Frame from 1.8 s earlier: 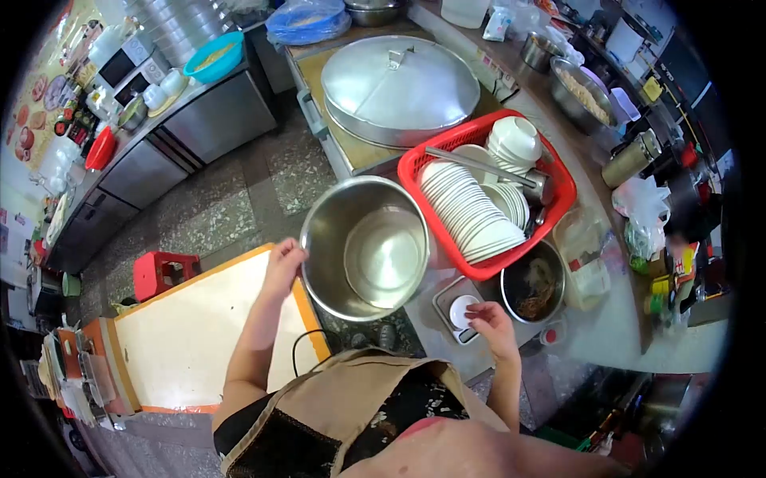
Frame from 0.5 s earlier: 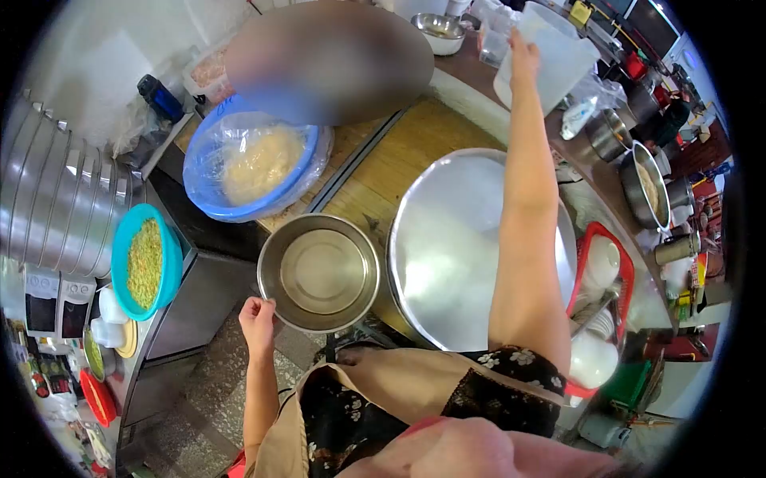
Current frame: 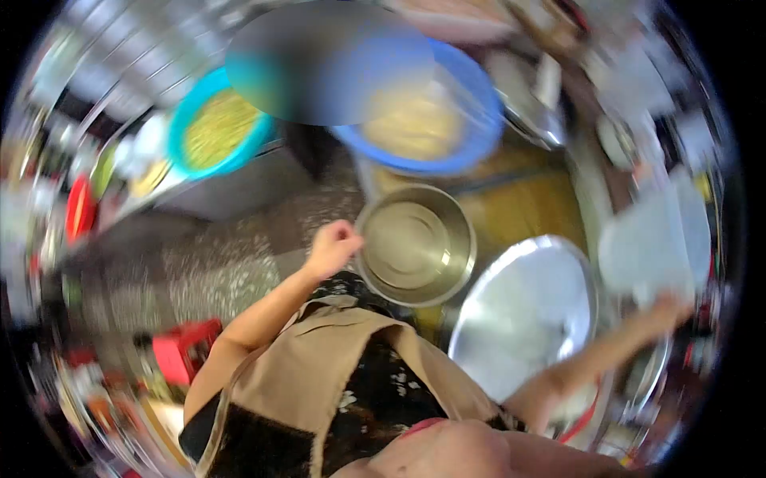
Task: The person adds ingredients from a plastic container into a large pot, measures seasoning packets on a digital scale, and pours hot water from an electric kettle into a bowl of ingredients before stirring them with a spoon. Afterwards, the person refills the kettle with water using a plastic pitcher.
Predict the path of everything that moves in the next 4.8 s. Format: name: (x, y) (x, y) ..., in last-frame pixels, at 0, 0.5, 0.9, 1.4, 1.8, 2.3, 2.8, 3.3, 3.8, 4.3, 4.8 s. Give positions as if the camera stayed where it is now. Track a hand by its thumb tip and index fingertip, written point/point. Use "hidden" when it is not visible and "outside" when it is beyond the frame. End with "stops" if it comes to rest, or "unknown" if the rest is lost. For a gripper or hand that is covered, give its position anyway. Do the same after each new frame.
stainless steel pot: (414, 245) (177, 269) (93, 295) (63, 277) (58, 242) (53, 218) stops
translucent plastic pitcher: (656, 241) (368, 129) (95, 193) (58, 202) (45, 198) (52, 190) (45, 203) (42, 221) stops
left hand: (359, 240)/(353, 243) (163, 296)/(166, 301) (99, 320)/(102, 324) (69, 298)/(71, 299) (61, 257)/(63, 258) (47, 218)/(43, 218) (48, 210)/(47, 206) (41, 215)/(41, 211) stops
right hand: (680, 305)/(678, 295) (501, 239)/(448, 179) (59, 191)/(67, 188) (39, 190)/(46, 185) (28, 207)/(32, 194) (27, 208)/(30, 200) (22, 220)/(25, 214) (23, 221)/(27, 226) (24, 216)/(27, 221) stops

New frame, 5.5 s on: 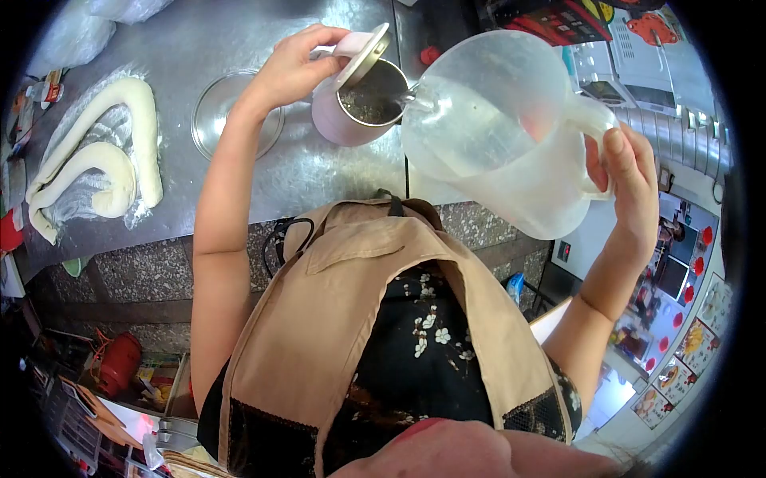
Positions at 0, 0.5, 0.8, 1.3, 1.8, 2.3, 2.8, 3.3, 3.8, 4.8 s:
translucent plastic pitcher: (498, 129) (492, 126) (519, 131) (562, 187) (558, 248) (567, 269) (572, 260) (583, 257) (576, 264) (576, 264)
pale pink electric kettle: (358, 100) (358, 100) (362, 99) (364, 101) (348, 109) (390, 121) (421, 118) (427, 118) (433, 115) (438, 113)
left hand: (342, 61)/(352, 40) (343, 59)/(353, 38) (344, 60)/(354, 39) (355, 84)/(375, 52) (318, 113)/(318, 94) (399, 128)/(386, 108) (492, 127)/(476, 106) (505, 124)/(489, 106) (512, 125)/(499, 105) (522, 126)/(513, 104)
right hand: (612, 127)/(599, 162) (621, 131)/(597, 164) (644, 185)/(607, 187) (629, 279)/(611, 252) (603, 323)/(584, 314) (596, 333)/(579, 328) (591, 321)/(584, 308) (599, 309)/(588, 303) (589, 316)/(584, 306) (589, 323)/(583, 313)

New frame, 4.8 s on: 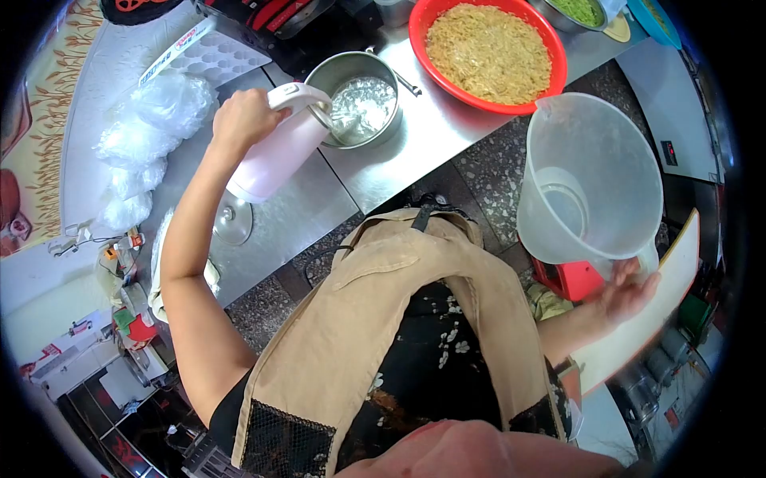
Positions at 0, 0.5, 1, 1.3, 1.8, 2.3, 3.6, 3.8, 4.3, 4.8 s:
translucent plastic pitcher: (589, 179) (588, 192) (585, 199) (583, 204) (584, 209) (585, 217) (588, 214) (586, 214) (579, 201) (573, 210)
pale pink electric kettle: (279, 146) (282, 142) (282, 140) (282, 138) (284, 136) (289, 130) (291, 130) (291, 129) (291, 127) (298, 123)
left hand: (285, 112)/(265, 108) (294, 108)/(272, 103) (298, 105)/(279, 96) (301, 105)/(279, 95) (308, 100)/(285, 89) (316, 97)/(292, 83) (314, 96)/(293, 81) (318, 94)/(299, 78) (318, 94)/(307, 78) (327, 84)/(325, 71)
right hand: (653, 279)/(638, 262) (655, 296)/(638, 274) (653, 315)/(643, 283) (649, 319)/(638, 288) (644, 326)/(628, 296) (644, 334)/(620, 306) (633, 333)/(633, 280) (631, 333)/(630, 283) (640, 326)/(633, 283) (633, 339)/(634, 290)

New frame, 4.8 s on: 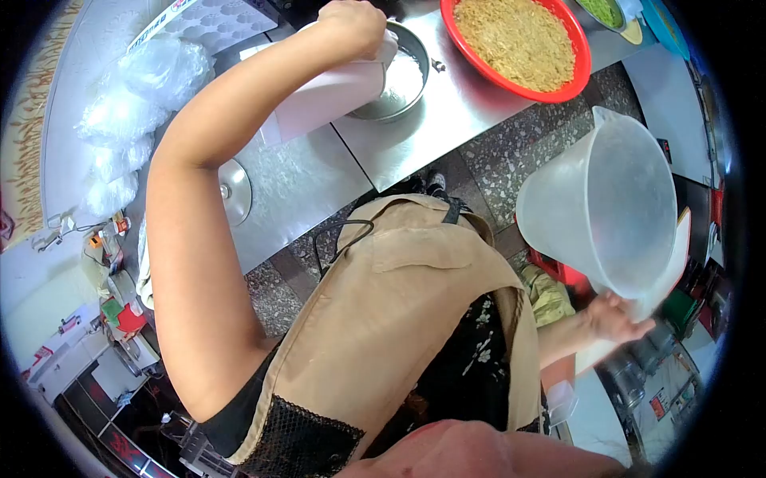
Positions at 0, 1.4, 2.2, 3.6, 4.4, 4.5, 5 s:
translucent plastic pitcher: (601, 203) (593, 206) (605, 166) (723, 197) hidden hidden hidden
pale pink electric kettle: (326, 88) (330, 82) (271, 131) hidden hidden hidden hidden
left hand: (365, 48)/(361, 34) (374, 42)/(361, 27) (237, 148)/(230, 146) unknown
right hand: (649, 326)/(651, 283) (640, 329)/(626, 289) (684, 272)/(658, 252) unknown

